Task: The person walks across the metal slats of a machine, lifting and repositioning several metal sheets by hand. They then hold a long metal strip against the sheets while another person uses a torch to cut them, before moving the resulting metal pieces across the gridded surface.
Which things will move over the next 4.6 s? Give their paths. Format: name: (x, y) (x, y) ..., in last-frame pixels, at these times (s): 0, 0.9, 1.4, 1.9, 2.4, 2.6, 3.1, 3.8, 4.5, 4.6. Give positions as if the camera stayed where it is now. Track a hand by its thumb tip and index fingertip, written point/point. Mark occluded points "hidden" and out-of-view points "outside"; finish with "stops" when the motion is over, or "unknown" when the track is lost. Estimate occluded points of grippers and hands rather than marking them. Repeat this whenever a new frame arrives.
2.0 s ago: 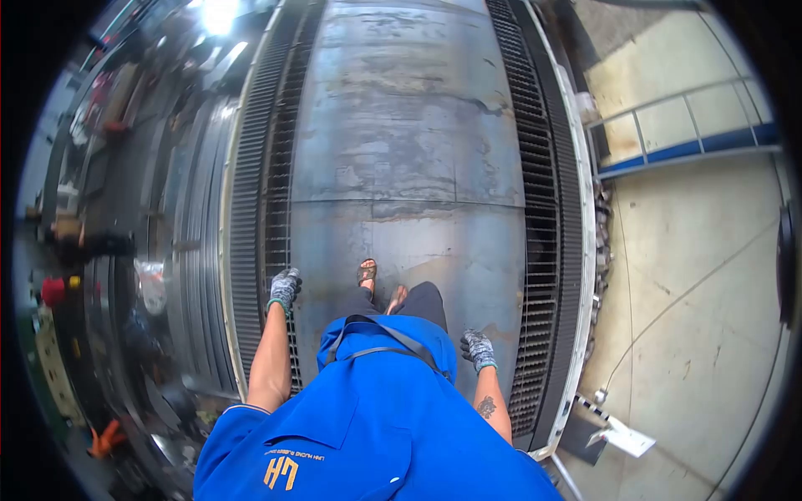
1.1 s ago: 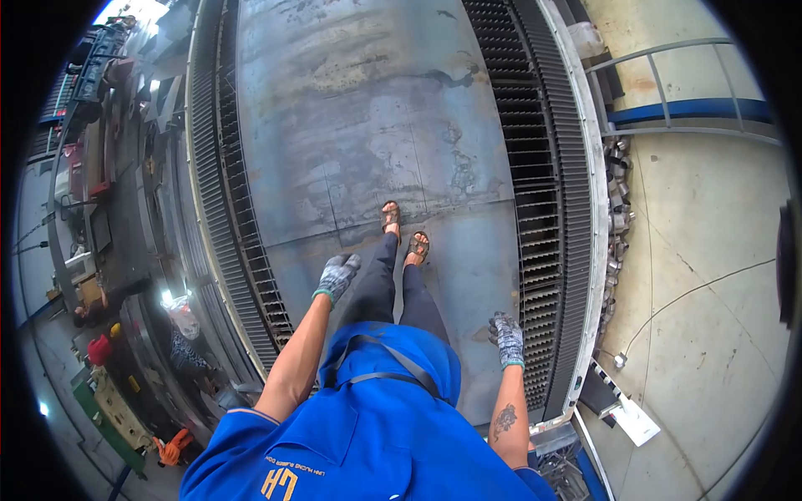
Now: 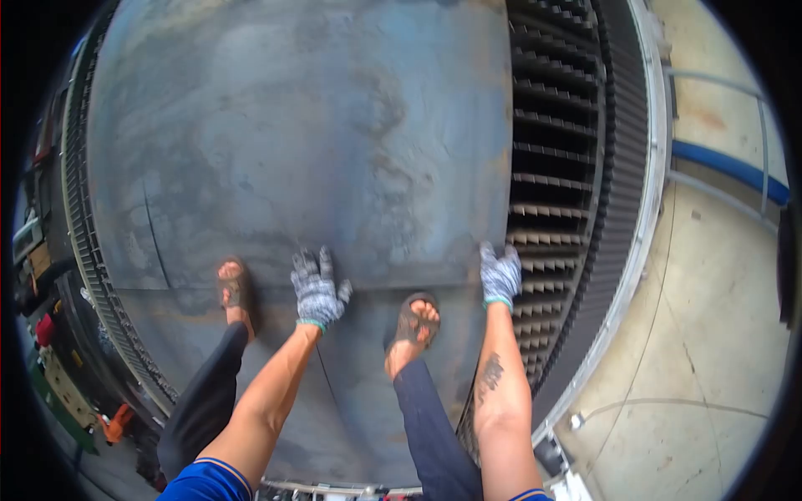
long blue-gray steel strip: (420, 113) outside outside (178, 76) (180, 69) stops
long blue-gray steel strip: (132, 138) (132, 138) (132, 138) (132, 138) (132, 138) (132, 138) (132, 138) (138, 214) (78, 200) (68, 191)
left hand: (346, 286)/(323, 248) (290, 321)/(279, 271) (182, 354)/(184, 339) (183, 401)/(186, 394) (162, 422)/(168, 416) (149, 419)/(155, 415) (105, 320)/(111, 319) (107, 262)/(110, 265) (66, 317)/(68, 316) (64, 328)/(66, 327)
right hand: (488, 245)/(510, 245) (334, 437)/(382, 438) (137, 418)/(173, 416) (101, 353)/(117, 350) (171, 402)/(189, 400) (135, 399)/(147, 402) (118, 327)/(127, 332) (127, 296)/(135, 284) (116, 302)/(131, 283) (104, 302)/(120, 286)

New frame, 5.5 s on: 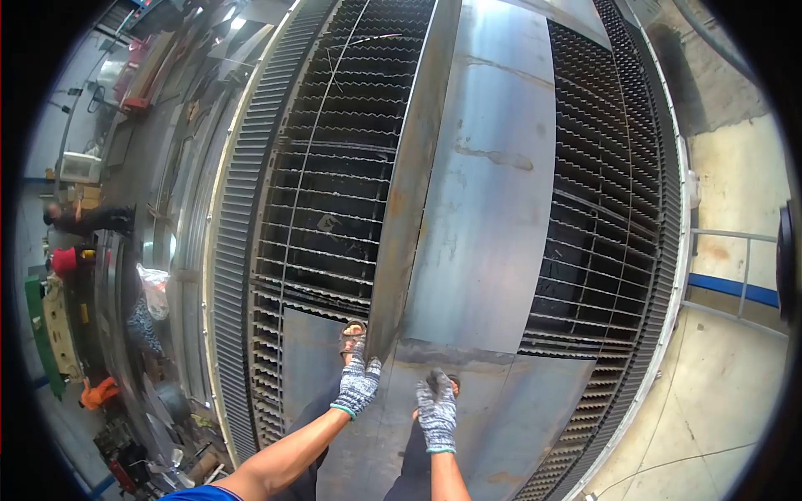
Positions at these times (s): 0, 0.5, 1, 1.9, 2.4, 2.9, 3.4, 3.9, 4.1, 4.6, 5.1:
long blue-gray steel strip: (415, 163) (486, 198) (495, 134) stops
left hand: (376, 362)/(363, 337) (476, 392)/(462, 364) (407, 427)/(398, 416) (352, 437)/(342, 426) outside outside outside outside outside outside outside
right hand: (419, 386)/(434, 373) (448, 455)/(454, 447) (466, 470)/(471, 464) (606, 448)/(601, 445) (716, 167)/(703, 178) (664, 15)/(662, 22) outside outside outside outside outside

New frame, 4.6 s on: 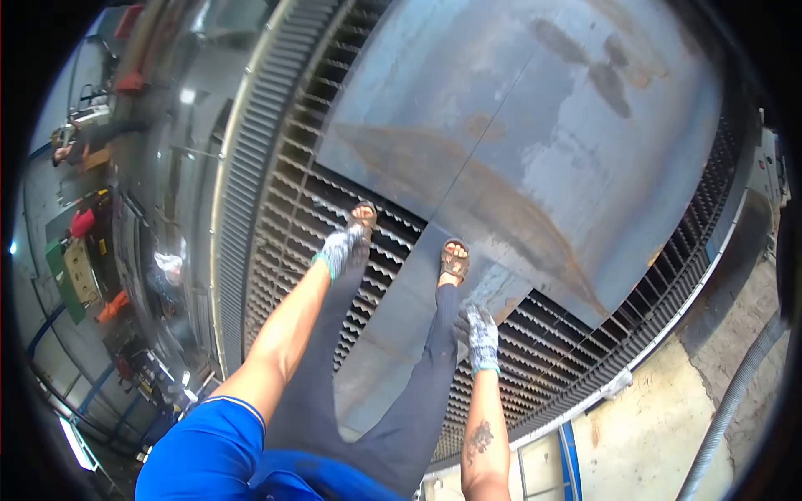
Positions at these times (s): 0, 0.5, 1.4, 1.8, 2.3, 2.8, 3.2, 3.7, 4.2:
long blue-gray steel strip: (395, 338) (395, 338) (395, 338) (395, 338) (395, 338) (395, 338) (433, 323) (435, 317) (436, 317)
left hand: (361, 227)/(368, 233) (406, 217)/(407, 221) (425, 261)/(419, 257) (441, 282)/(434, 278) (401, 263)/(395, 263) (425, 252)/(409, 250) (420, 245)/(408, 254) (414, 249)/(405, 248) (413, 251)/(409, 247)
right hand: (471, 312)/(470, 305) (428, 260)/(431, 260) (469, 291)/(471, 292) (495, 319)/(498, 318) (453, 377)/(453, 377) (522, 315)/(526, 311) (521, 288)/(521, 295) (517, 290)/(522, 296) (515, 298)/(518, 296)

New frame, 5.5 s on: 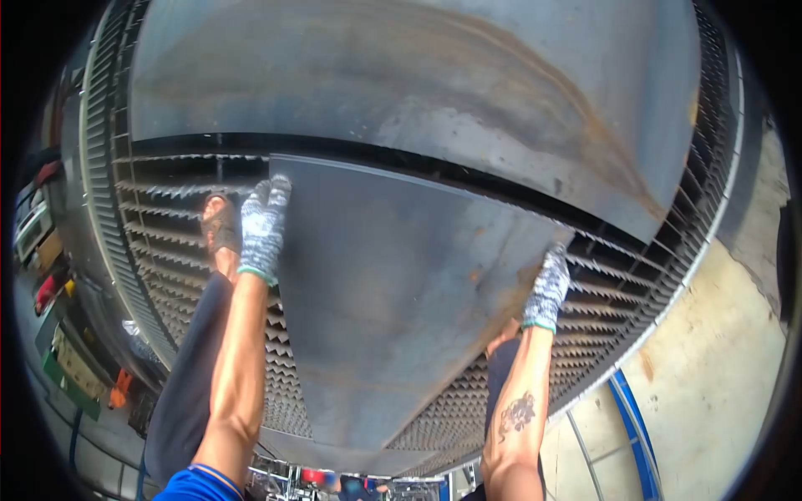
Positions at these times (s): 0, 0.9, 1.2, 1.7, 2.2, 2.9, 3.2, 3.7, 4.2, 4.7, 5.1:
long blue-gray steel strip: (388, 319) (377, 337) stops
long steel strip with rust band and dark spots: (457, 69) (457, 69) (464, 35) outside outside hidden hidden hidden outside outside outside
left hand: (281, 181)/(278, 182) (327, 121)/(353, 131) (327, 126)/(352, 139) (270, 111)/(294, 142) (219, 89)/(170, 112) (180, 394)/(198, 353) outside unknown
right hand: (552, 245)/(546, 247) (518, 155)/(488, 155) (514, 162)/(494, 169) (651, 181)/(618, 167) (551, 155)/(547, 153) (634, 406)/(613, 396) (615, 475)/(622, 455) unknown

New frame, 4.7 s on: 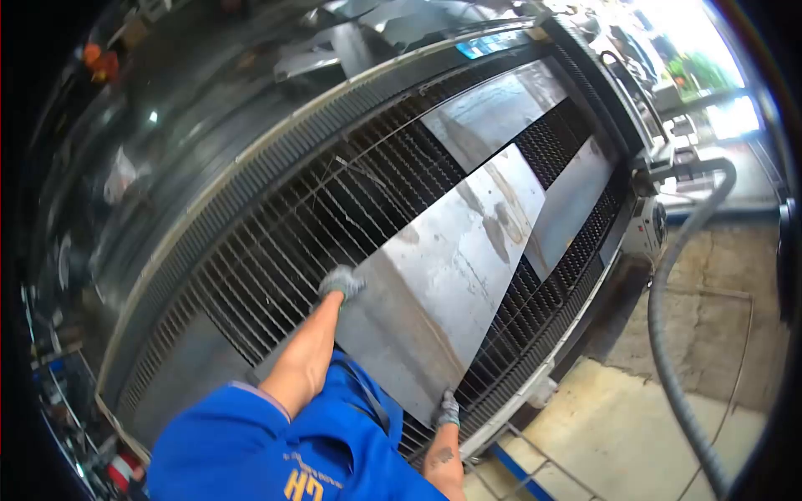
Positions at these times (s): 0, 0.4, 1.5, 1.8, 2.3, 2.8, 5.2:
long steel strip with rust band and dark spots: (445, 263) (417, 303) (341, 352) (339, 367) (346, 359) (351, 362) (313, 360)
left hand: (364, 282)/(349, 277) (319, 330)/(305, 320) (251, 379)/(244, 370) (241, 381)/(234, 371) (246, 382)/(238, 372) (274, 399)/(267, 391) (273, 359)/(267, 349)
right hand: (448, 385)/(438, 391) (412, 426)/(410, 425) (361, 461)/(358, 460) (343, 466)/(345, 463) (341, 466)/(342, 458) (360, 461)/(356, 456) (324, 408)/(327, 409)

